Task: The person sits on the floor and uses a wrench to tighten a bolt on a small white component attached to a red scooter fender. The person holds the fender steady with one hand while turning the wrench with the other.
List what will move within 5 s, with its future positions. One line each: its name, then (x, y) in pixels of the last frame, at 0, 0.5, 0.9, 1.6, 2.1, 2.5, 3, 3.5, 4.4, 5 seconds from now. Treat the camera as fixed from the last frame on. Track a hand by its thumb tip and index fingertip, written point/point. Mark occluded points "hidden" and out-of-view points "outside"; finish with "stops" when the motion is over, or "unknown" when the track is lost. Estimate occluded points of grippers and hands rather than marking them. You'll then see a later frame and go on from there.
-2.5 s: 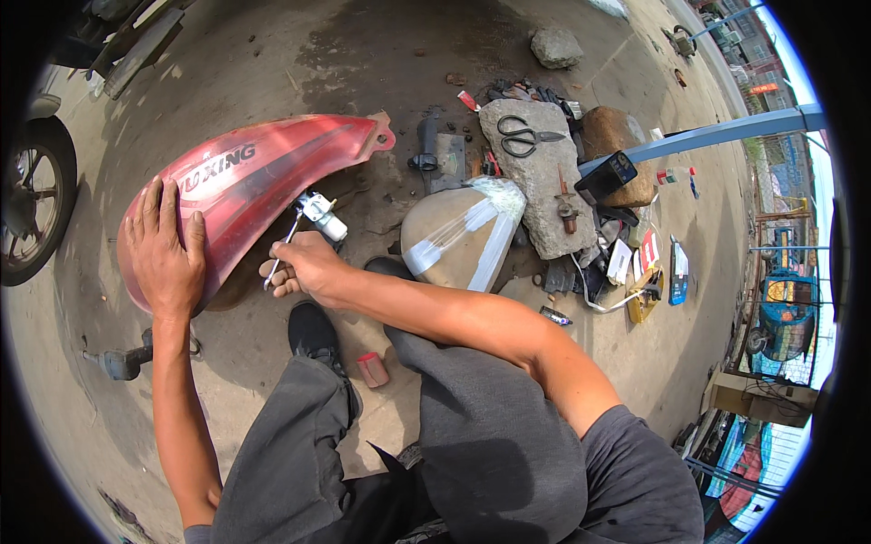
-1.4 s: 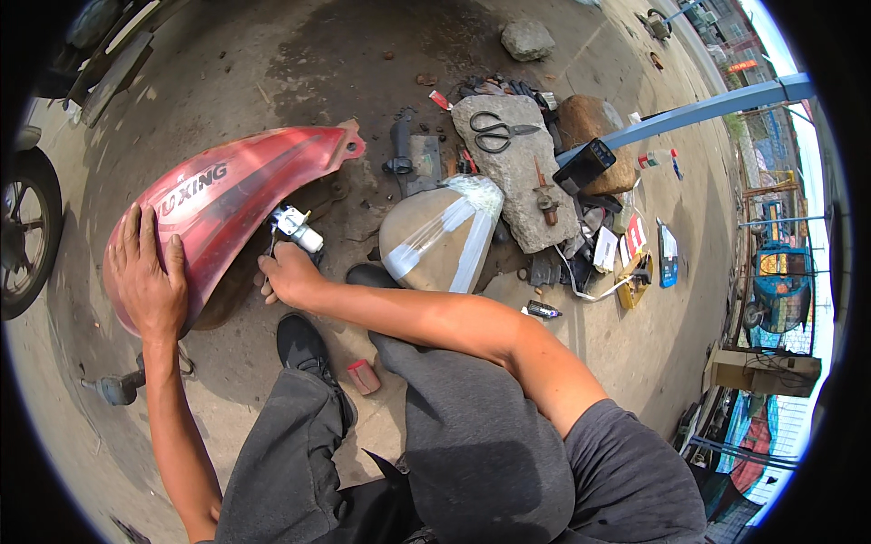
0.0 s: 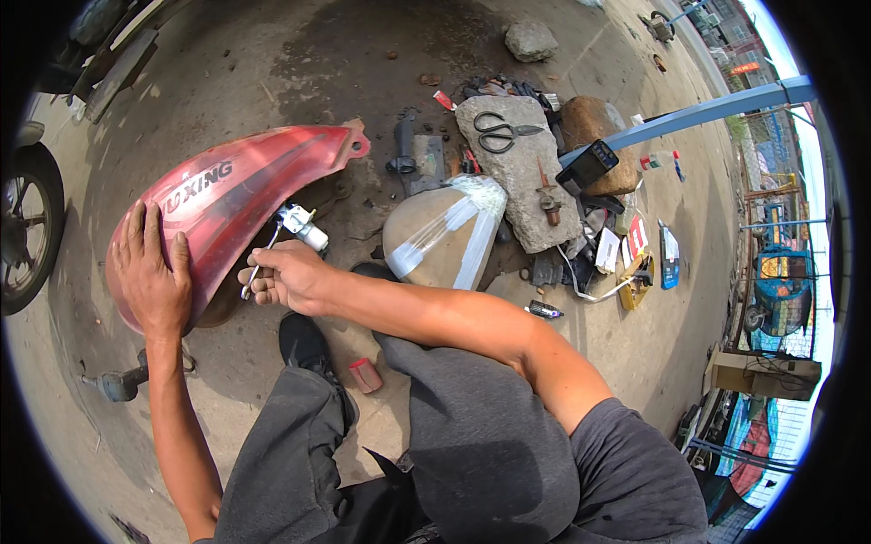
small silver wrench: (263, 258) (272, 252) (266, 261) (265, 258) (271, 252) (266, 261) (273, 263) (283, 250) (273, 267) (268, 258)
right hand: (257, 250)/(250, 263) (260, 255)/(261, 265) (259, 254)/(254, 267) (259, 250)/(253, 260) (259, 256)/(261, 268) (260, 254)/(257, 265) (265, 261)/(263, 270) (274, 247)/(273, 253) (267, 254)/(262, 270) (265, 243)/(258, 259)

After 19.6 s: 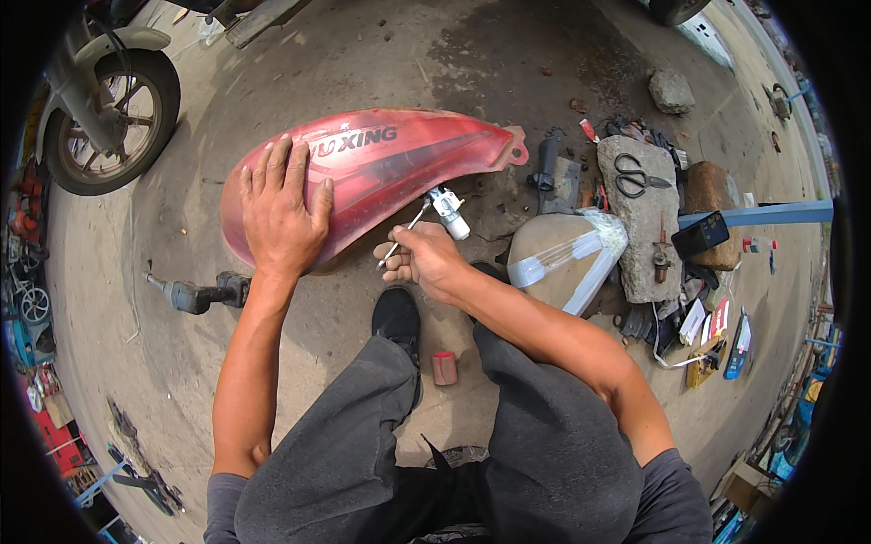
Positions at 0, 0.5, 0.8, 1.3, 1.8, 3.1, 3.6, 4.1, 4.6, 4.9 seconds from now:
right hand: (397, 228)/(388, 237) (408, 208)/(393, 216) (399, 227)/(389, 236) (412, 206)/(399, 213) (396, 227)/(389, 235) (396, 229)/(391, 236) (401, 222)/(391, 230) (398, 219)/(385, 228) (397, 230)/(391, 235) (400, 218)/(388, 226)

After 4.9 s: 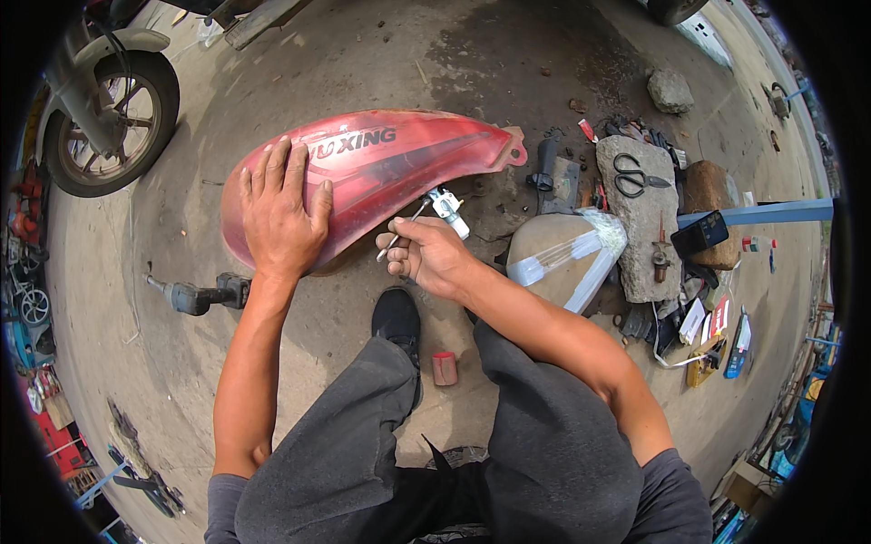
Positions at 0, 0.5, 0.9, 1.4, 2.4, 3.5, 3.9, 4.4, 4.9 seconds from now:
small silver wrench: (403, 231) (408, 232) (406, 229) (403, 233) (403, 237) (583, 243) hidden hidden hidden
right hand: (400, 218)/(387, 227) (396, 230)/(391, 236) (404, 217)/(392, 226) (395, 227)/(385, 234) (397, 227)/(390, 237) (588, 220)/(593, 253) (698, 248)/(690, 245) (713, 239)/(706, 231) (697, 250)/(690, 245)

